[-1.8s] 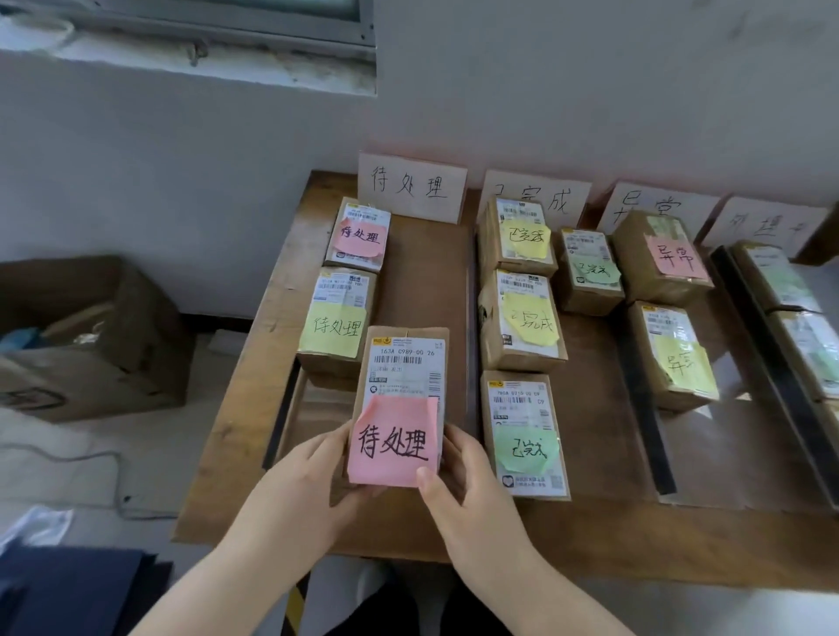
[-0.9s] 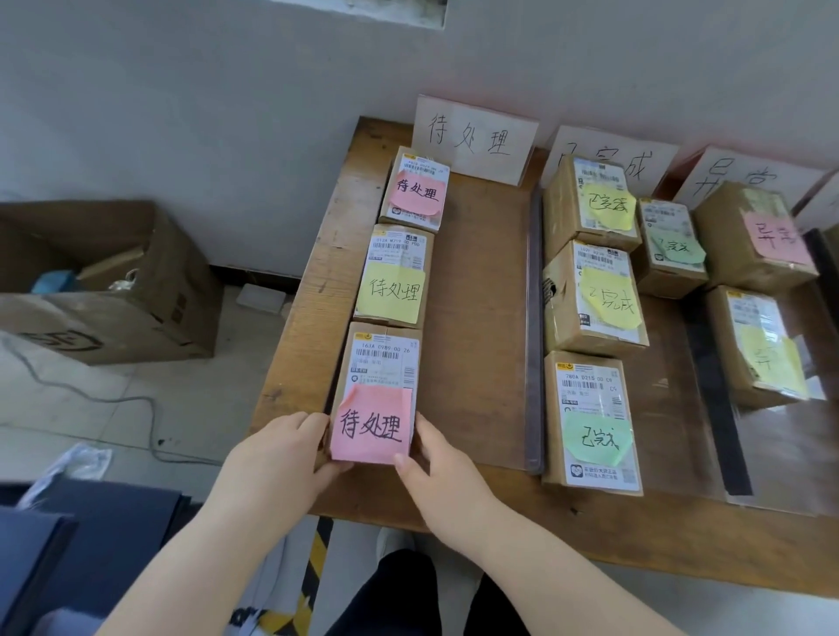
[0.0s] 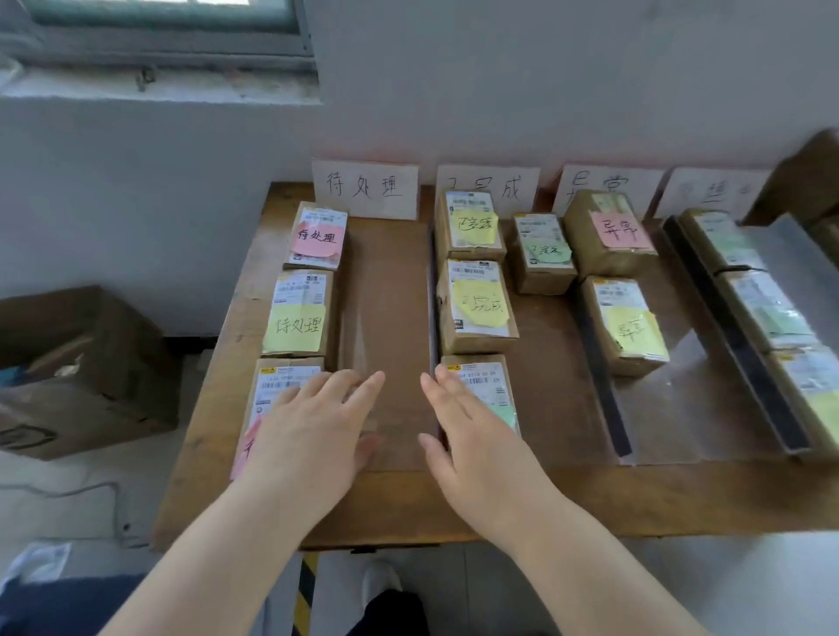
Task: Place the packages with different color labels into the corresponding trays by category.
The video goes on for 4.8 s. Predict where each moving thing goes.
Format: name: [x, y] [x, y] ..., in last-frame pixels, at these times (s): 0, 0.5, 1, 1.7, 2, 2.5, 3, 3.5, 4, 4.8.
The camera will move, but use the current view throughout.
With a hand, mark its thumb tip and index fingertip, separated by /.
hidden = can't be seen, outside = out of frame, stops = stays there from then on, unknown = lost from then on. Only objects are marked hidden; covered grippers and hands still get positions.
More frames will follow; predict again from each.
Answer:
left hand: [386, 420]/[388, 345] [741, 571]/[737, 489] outside outside outside outside outside outside outside outside
right hand: [415, 426]/[416, 356] outside outside outside outside outside outside outside outside outside

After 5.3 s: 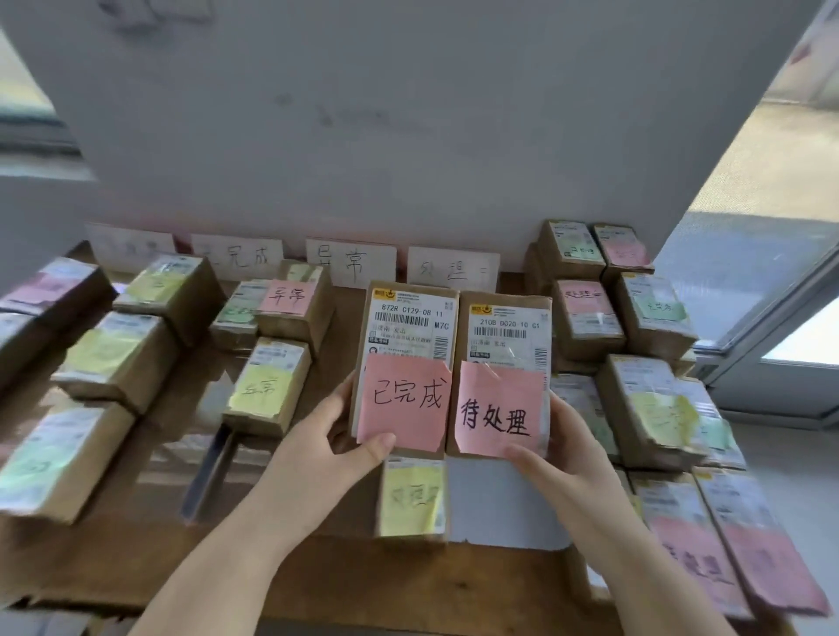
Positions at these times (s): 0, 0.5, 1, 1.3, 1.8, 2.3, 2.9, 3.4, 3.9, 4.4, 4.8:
cardboard package with pink 已完成 label: [408, 368] [276, 385] [274, 330] [246, 320] [95, 325] outside outside outside outside outside outside
cardboard package with pink 待处理 label: [502, 374] [377, 391] [372, 332] [349, 320] [215, 322] [28, 341] [67, 300] [58, 299] [75, 320] [91, 346] [118, 344]
left hand: [401, 433]/[374, 377] [247, 452]/[234, 387] [257, 380]/[237, 333] [226, 360]/[215, 318] [41, 364]/[54, 324] outside outside outside outside outside outside
right hand: [501, 447]/[519, 384] [348, 465]/[387, 399] [358, 390]/[382, 333] [338, 374]/[360, 319] [167, 377]/[210, 316] outside outside/[46, 282] outside/[25, 288] outside/[46, 309] [11, 359]/[50, 332] [12, 394]/[44, 360]

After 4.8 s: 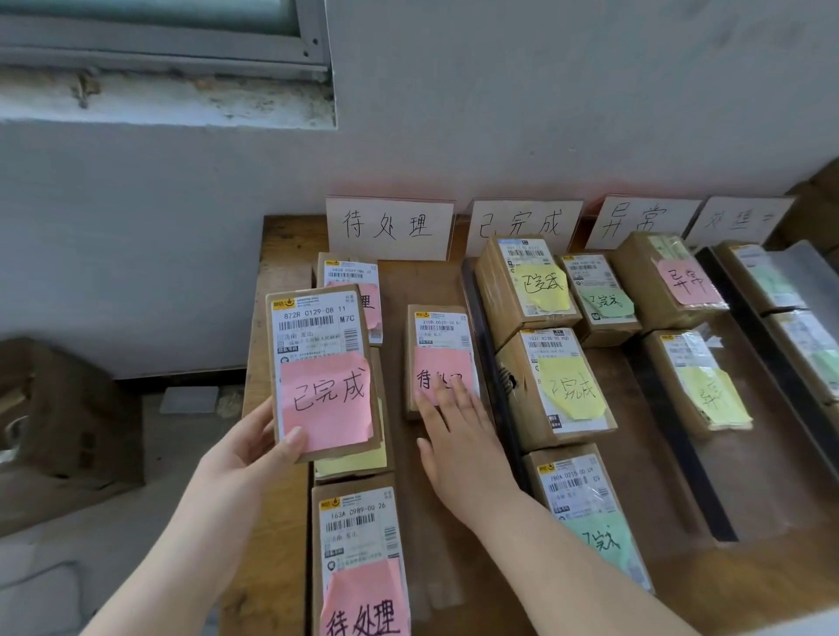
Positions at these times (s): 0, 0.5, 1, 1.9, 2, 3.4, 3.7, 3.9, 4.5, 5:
cardboard package with pink 已完成 label: [324, 371] [311, 359] [331, 351] [664, 478] [713, 498] [624, 390] [615, 386] [616, 387] [596, 384] [596, 384]
cardboard package with pink 待处理 label: [440, 359] [450, 310] [449, 299] [462, 309] stops
left hand: [314, 432]/[307, 381] [312, 413]/[298, 369] [314, 415]/[308, 370] [780, 627]/[678, 519] outside/[726, 537] [672, 441]/[635, 387] [670, 447]/[651, 404] [664, 466]/[647, 425] outside outside
right hand: [421, 454]/[423, 402] [428, 348]/[442, 326] [424, 344]/[427, 320] [796, 601]/[789, 504] outside [688, 445]/[670, 405] [671, 467]/[656, 427] [705, 442]/[668, 422] outside outside

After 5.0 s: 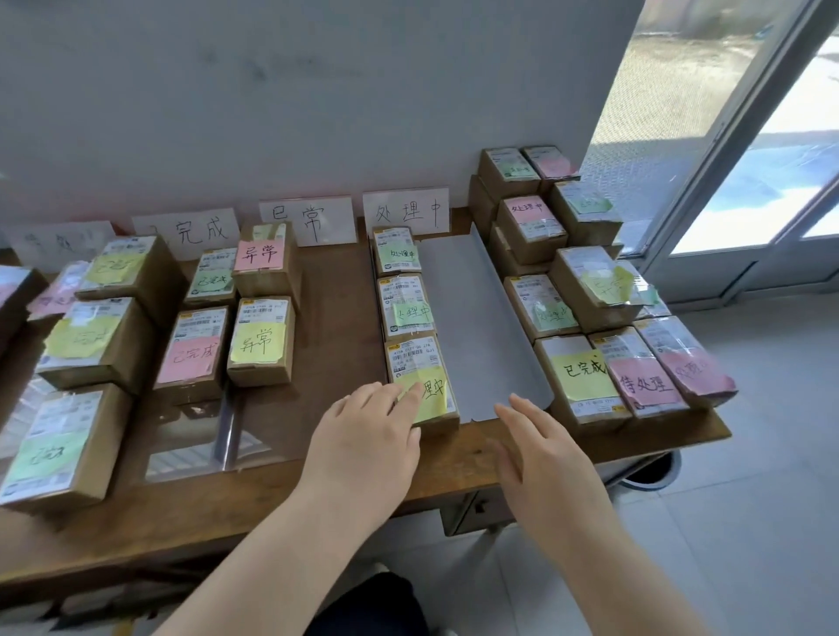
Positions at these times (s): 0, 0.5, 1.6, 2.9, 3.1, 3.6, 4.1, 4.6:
cardboard package with yellow 异常 label: [596, 286] [596, 286] [596, 286] [575, 221] [564, 225] [551, 251] [586, 294] [589, 275]
cardboard package with green 已完成 label: [585, 211] [585, 211] [585, 211] [582, 206] [574, 205] [586, 223] [616, 294] [618, 281]
left hand: [420, 435]/[422, 385] [432, 394]/[434, 354] [582, 296]/[571, 270] [602, 244]/[568, 233] [588, 249]/[559, 239] [563, 275]/[548, 261] [603, 306]/[570, 304] [600, 298]/[591, 286]
right hand: [497, 460]/[499, 419] [522, 397]/[521, 362] [648, 285]/[644, 263] [599, 211]/[625, 186] [571, 212]/[617, 188] [606, 227]/[636, 200] [636, 304]/[659, 272] [664, 281]/[667, 265]

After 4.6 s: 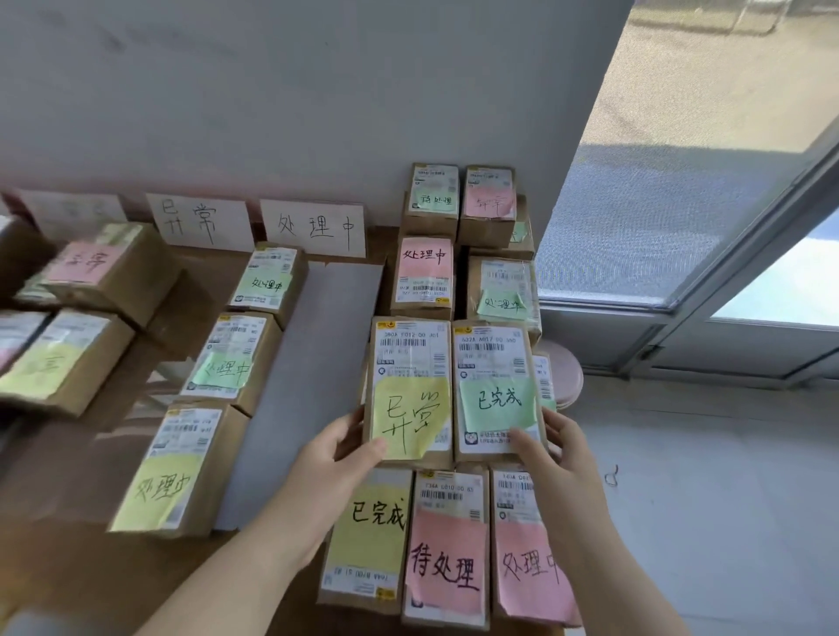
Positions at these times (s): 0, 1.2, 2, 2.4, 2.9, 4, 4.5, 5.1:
cardboard package with yellow 异常 label: [410, 391] outside outside outside outside outside stops
cardboard package with green 已完成 label: [497, 391] [68, 396] [68, 368] [16, 383] outside outside outside outside
left hand: [387, 438]/[390, 413] outside outside outside outside outside outside outside
right hand: [510, 430]/[525, 405] [54, 470]/[98, 415] [77, 400]/[89, 377] [3, 414]/[35, 393] outside outside outside outside

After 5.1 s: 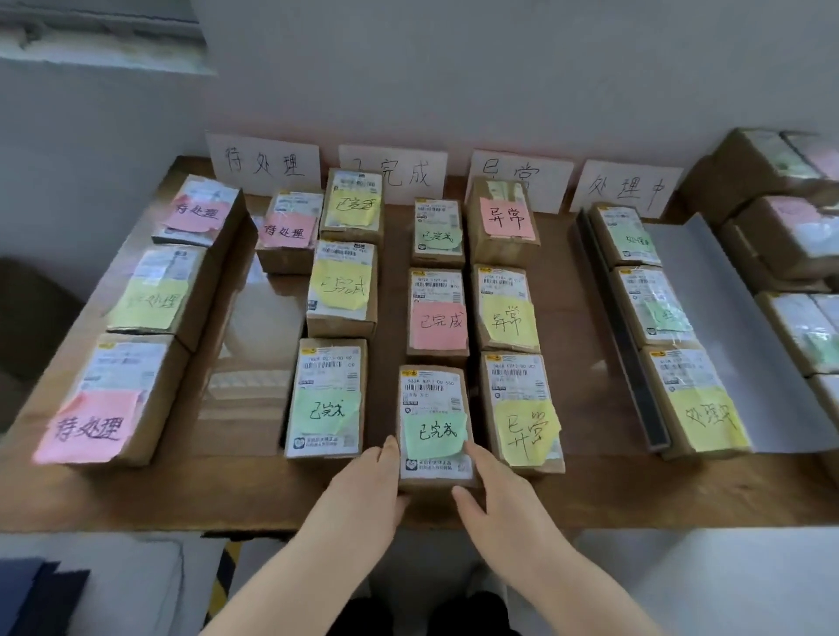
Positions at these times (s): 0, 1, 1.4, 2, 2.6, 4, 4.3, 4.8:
cardboard package with green 已完成 label: [435, 426] [443, 397] [436, 392] [436, 392] [436, 392] hidden hidden hidden
cardboard package with pink 处理中 label: [791, 236] [791, 236] [791, 236] [791, 236] [791, 236] [793, 231] [802, 235] [804, 247]
left hand: [415, 480]/[398, 413] [424, 451]/[444, 396] [530, 419]/[533, 361] outside outside [829, 247]/[783, 230] outside/[808, 233] outside/[825, 249]
right hand: [450, 480]/[456, 426] [449, 483]/[457, 437] [547, 439]/[565, 383] outside outside outside outside outside

